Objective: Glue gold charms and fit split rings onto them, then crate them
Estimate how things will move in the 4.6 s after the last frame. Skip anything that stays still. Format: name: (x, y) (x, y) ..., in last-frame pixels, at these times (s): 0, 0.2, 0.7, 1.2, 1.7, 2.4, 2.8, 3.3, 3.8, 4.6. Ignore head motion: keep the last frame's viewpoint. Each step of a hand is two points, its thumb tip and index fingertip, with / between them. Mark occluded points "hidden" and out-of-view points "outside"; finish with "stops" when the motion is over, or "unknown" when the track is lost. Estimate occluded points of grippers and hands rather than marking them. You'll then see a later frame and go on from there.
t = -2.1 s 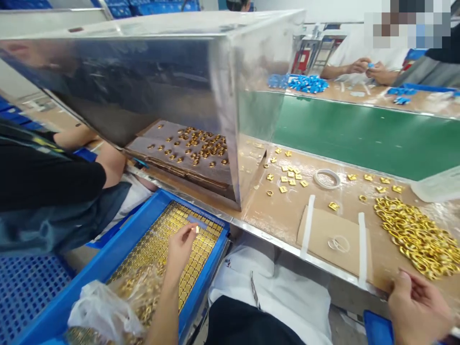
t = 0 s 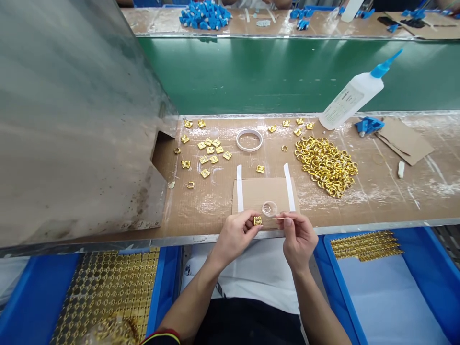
thin glue applicator stick: (273, 218) (270, 221) (268, 222) (267, 222) (267, 223) (267, 222) (279, 209) (271, 208) (275, 208) (272, 220)
right hand: (286, 216)/(281, 216) (278, 221)/(274, 219) (272, 223)/(267, 220) (272, 225)/(267, 222) (273, 225)/(266, 222) (272, 224)/(266, 222) (287, 212)/(281, 211) (277, 210)/(270, 209) (285, 208)/(280, 207) (281, 220)/(276, 218)

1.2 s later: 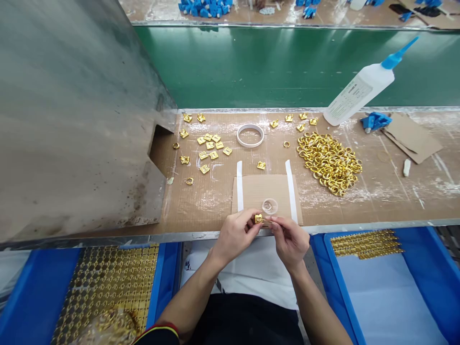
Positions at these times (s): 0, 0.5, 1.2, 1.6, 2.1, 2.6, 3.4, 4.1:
thin glue applicator stick: (267, 219) (267, 220) (267, 220) (279, 207) (271, 205) (276, 205) (273, 217) (270, 219)
right hand: (272, 222)/(267, 219) (273, 223)/(266, 220) (272, 222)/(267, 219) (288, 210)/(282, 209) (277, 207)/(271, 207) (286, 206)/(281, 205) (282, 218)/(277, 216) (275, 220)/(270, 217)

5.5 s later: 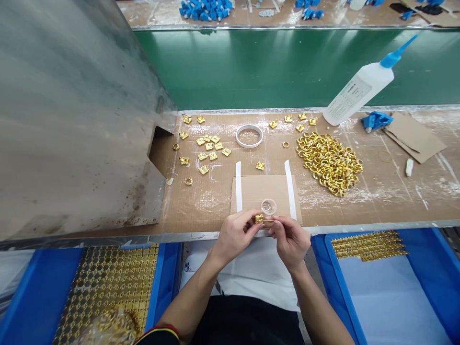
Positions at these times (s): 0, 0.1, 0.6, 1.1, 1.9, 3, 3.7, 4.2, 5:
thin glue applicator stick: (269, 220) (269, 220) (269, 221) (269, 220) (277, 211) (276, 207) (272, 219) stops
right hand: (274, 222)/(270, 219) (274, 222)/(269, 219) (275, 222)/(271, 219) (276, 222)/(271, 219) (284, 216)/(279, 213) (287, 207)/(281, 207) (279, 223)/(274, 220) (274, 224)/(270, 220) (275, 224)/(271, 220)

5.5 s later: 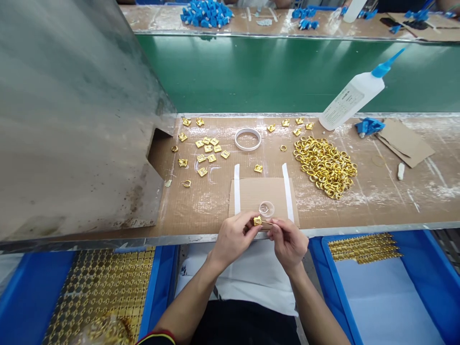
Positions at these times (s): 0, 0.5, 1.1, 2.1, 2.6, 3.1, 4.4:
gold square charm: (257, 220) (258, 221) (257, 220) (257, 221) (256, 221) (257, 221) (204, 302)
thin glue applicator stick: (267, 222) (267, 222) (266, 222) (274, 210) (267, 221) (267, 221) (261, 216)
left hand: (258, 225)/(263, 219) (258, 225)/(263, 217) (258, 225)/(263, 217) (259, 225)/(262, 217) (258, 226)/(262, 218) (259, 226)/(262, 218) (215, 316)/(213, 292)
right hand: (273, 226)/(269, 222) (273, 226)/(269, 222) (273, 226)/(268, 223) (285, 211)/(278, 211) (274, 223)/(269, 220) (273, 223)/(268, 221) (205, 309)/(216, 305)

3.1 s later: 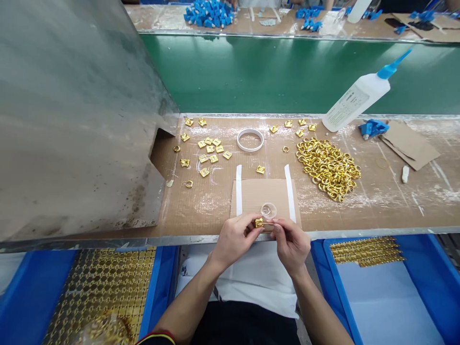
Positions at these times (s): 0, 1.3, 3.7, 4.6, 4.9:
gold square charm: (259, 222) (206, 305) hidden (132, 299) (149, 293)
thin glue applicator stick: (269, 223) (267, 211) stops
gold split ring: hidden hidden hidden (169, 296) (188, 282)
left hand: (260, 228)/(264, 220) (217, 320)/(215, 295) outside (136, 314)/(140, 282) (155, 304)/(152, 279)
right hand: (275, 225)/(270, 223) (207, 312)/(218, 307) unknown

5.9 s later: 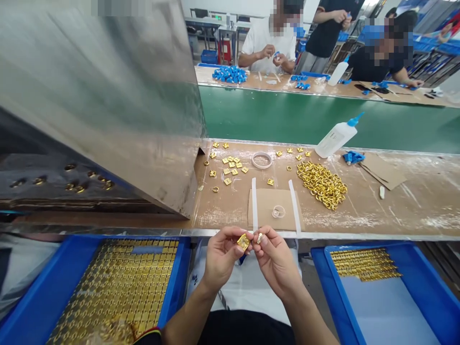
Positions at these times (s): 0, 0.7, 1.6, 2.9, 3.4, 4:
gold square charm: (243, 242) (238, 237) (240, 236) (230, 244) (225, 244) (219, 238)
gold split ring: (259, 238) (244, 236) (245, 235) (235, 242) (231, 243) (224, 235)
left hand: (244, 248)/(244, 234) (243, 244)/(239, 232) (244, 241)/(243, 230) (229, 256)/(229, 242) (223, 249)/(227, 239) (220, 240)/(226, 241)
right hand: (260, 234)/(259, 233) (243, 239)/(243, 238) (244, 237)/(245, 239) (235, 242)/(235, 245) (232, 242)/(232, 245) (226, 236)/(226, 242)

